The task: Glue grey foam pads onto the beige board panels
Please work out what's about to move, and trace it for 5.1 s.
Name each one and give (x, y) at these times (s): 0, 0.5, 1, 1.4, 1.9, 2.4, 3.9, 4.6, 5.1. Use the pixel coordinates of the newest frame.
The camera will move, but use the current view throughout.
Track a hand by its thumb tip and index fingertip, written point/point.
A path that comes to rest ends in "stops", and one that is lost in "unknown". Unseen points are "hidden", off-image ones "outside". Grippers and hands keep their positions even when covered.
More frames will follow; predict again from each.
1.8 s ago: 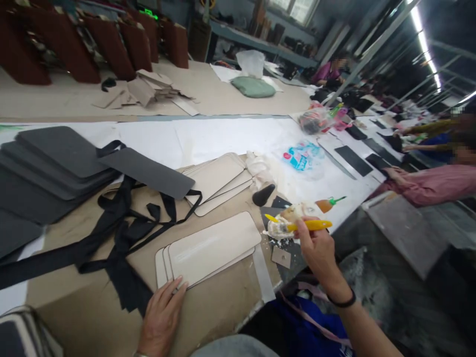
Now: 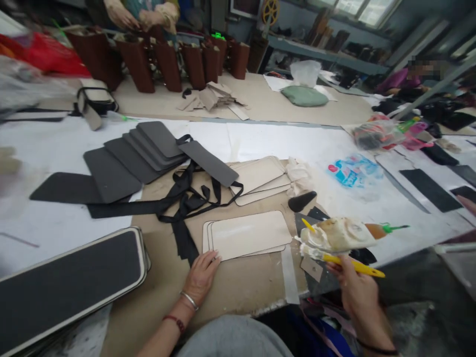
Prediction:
yellow-handled glue brush: (344, 262) (247, 225) (295, 219) (232, 236) (279, 246) (263, 251) (234, 233) (289, 230) (294, 223)
right hand: (340, 255)/(338, 258) (247, 219)/(248, 221) (287, 215)/(285, 215) (227, 235)/(224, 235) (276, 246)/(272, 245) (256, 250)/(254, 248) (234, 228)/(234, 229) (284, 228)/(284, 229) (288, 224)/(286, 223)

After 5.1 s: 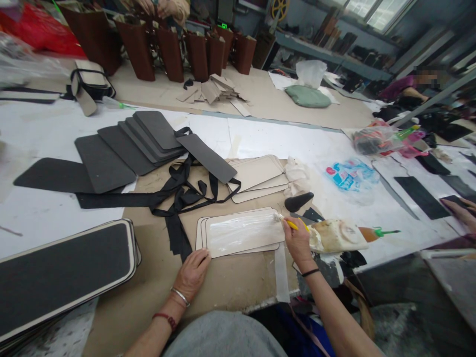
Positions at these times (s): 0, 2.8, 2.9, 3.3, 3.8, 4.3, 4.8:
yellow-handled glue brush: (290, 223) (222, 164) (224, 179) (256, 244) (288, 237) (278, 216) (279, 216)
grey foam pad: (207, 158) (204, 155) (203, 179) (208, 258) (242, 246) (244, 231) (245, 230)
right hand: (283, 224)/(281, 223) (222, 168)/(223, 172) (219, 184)/(225, 189) (247, 262)/(250, 264) (277, 240)/(280, 246) (275, 219)/(278, 221) (274, 219)/(278, 222)

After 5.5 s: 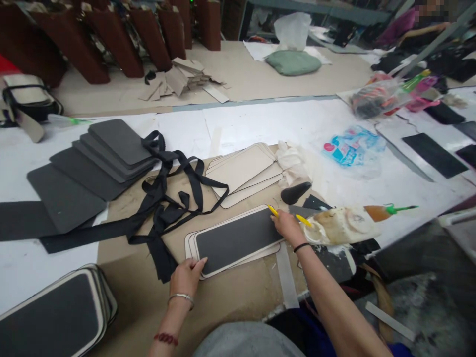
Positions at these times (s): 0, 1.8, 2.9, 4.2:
yellow-handled glue brush: (274, 212) hidden (277, 233) (281, 231)
grey foam pad: (238, 239) (231, 238) (228, 243) (228, 243)
beige board panel: (238, 239) (228, 243) stops
left hand: (203, 259)/(196, 275) (187, 255)/(182, 259) stops

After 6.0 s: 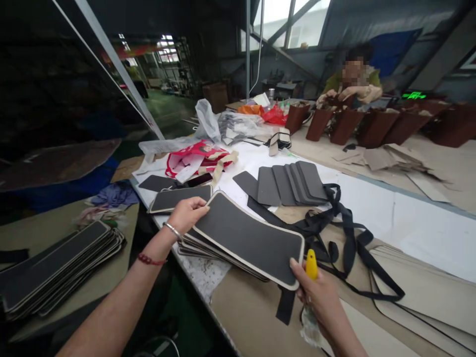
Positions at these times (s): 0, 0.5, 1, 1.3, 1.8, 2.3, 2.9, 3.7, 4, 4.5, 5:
yellow-handled glue brush: (311, 283) (287, 265) (339, 287) outside outside hidden hidden hidden hidden hidden hidden
grey foam pad: (250, 239) (235, 244) (236, 239) stops
beige board panel: (250, 240) (235, 245) (235, 240) stops
left hand: (213, 209)/(208, 210) (191, 214)/(188, 215) (184, 149)/(180, 126) (298, 246)/(285, 227) outside/(359, 344) outside outside outside outside outside unknown
right hand: (291, 261)/(299, 278) (267, 259)/(271, 273) (324, 283)/(311, 282) outside/(454, 346) outside unknown

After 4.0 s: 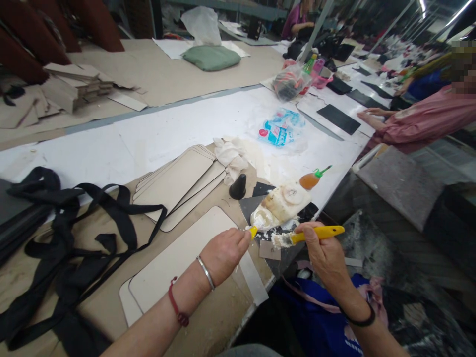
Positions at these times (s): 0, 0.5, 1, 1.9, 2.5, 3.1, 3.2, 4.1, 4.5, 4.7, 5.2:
yellow-handled glue brush: (311, 235) (312, 234) (313, 230) (250, 235) (258, 236) stops
yellow-handled glue brush: (253, 232) (251, 235) (246, 239) (161, 290) (175, 281) (146, 288) (142, 290) (208, 237) (182, 277) (218, 246) (228, 242)
left hand: (245, 243)/(251, 238) (239, 247)/(249, 244) (234, 252)/(245, 243) (141, 314)/(155, 297) (137, 350)/(137, 325) (150, 339)/(153, 321) (145, 341)/(151, 324) (136, 348)/(149, 327) (135, 352)/(146, 330) stops
right hand: (309, 228)/(297, 232) (312, 226)/(300, 230) (313, 223)/(301, 226) (250, 250)/(236, 241) (178, 281)/(170, 275) (137, 288)/(151, 276) (132, 289)/(147, 277) (200, 239)/(208, 233) (176, 280)/(182, 274) (211, 248)/(217, 242) (221, 245)/(227, 238)

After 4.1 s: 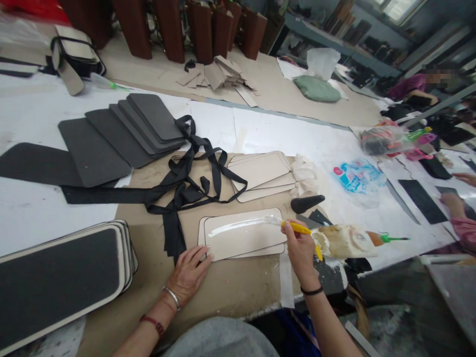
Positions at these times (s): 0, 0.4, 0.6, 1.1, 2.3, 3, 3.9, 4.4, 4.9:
yellow-handled glue brush: (290, 225) (260, 240) (289, 237) (301, 239) (293, 235) (235, 237) (280, 249) (279, 250) (232, 266)
beige board panel: (244, 234) (244, 234) (244, 234) (244, 234) (244, 234) (244, 239) (218, 214) stops
beige board panel: (257, 253) (257, 253) (257, 253) (257, 253) (257, 253) (257, 253) (257, 253) (247, 240) (241, 254)
left hand: (201, 265)/(213, 257) (202, 266)/(213, 258) (201, 266)/(213, 259) (199, 267)/(212, 259) (207, 254)/(201, 250) (207, 262)/(204, 264) (184, 242)/(178, 242) (211, 259)/(207, 263) (198, 285)/(197, 279)
right hand: (287, 223)/(287, 223) (259, 239)/(257, 238) (286, 235)/(285, 234) (299, 238)/(298, 236) (291, 234)/(289, 230) (238, 235)/(236, 234) (281, 246)/(279, 244) (282, 249)/(279, 245) (233, 265)/(233, 262)

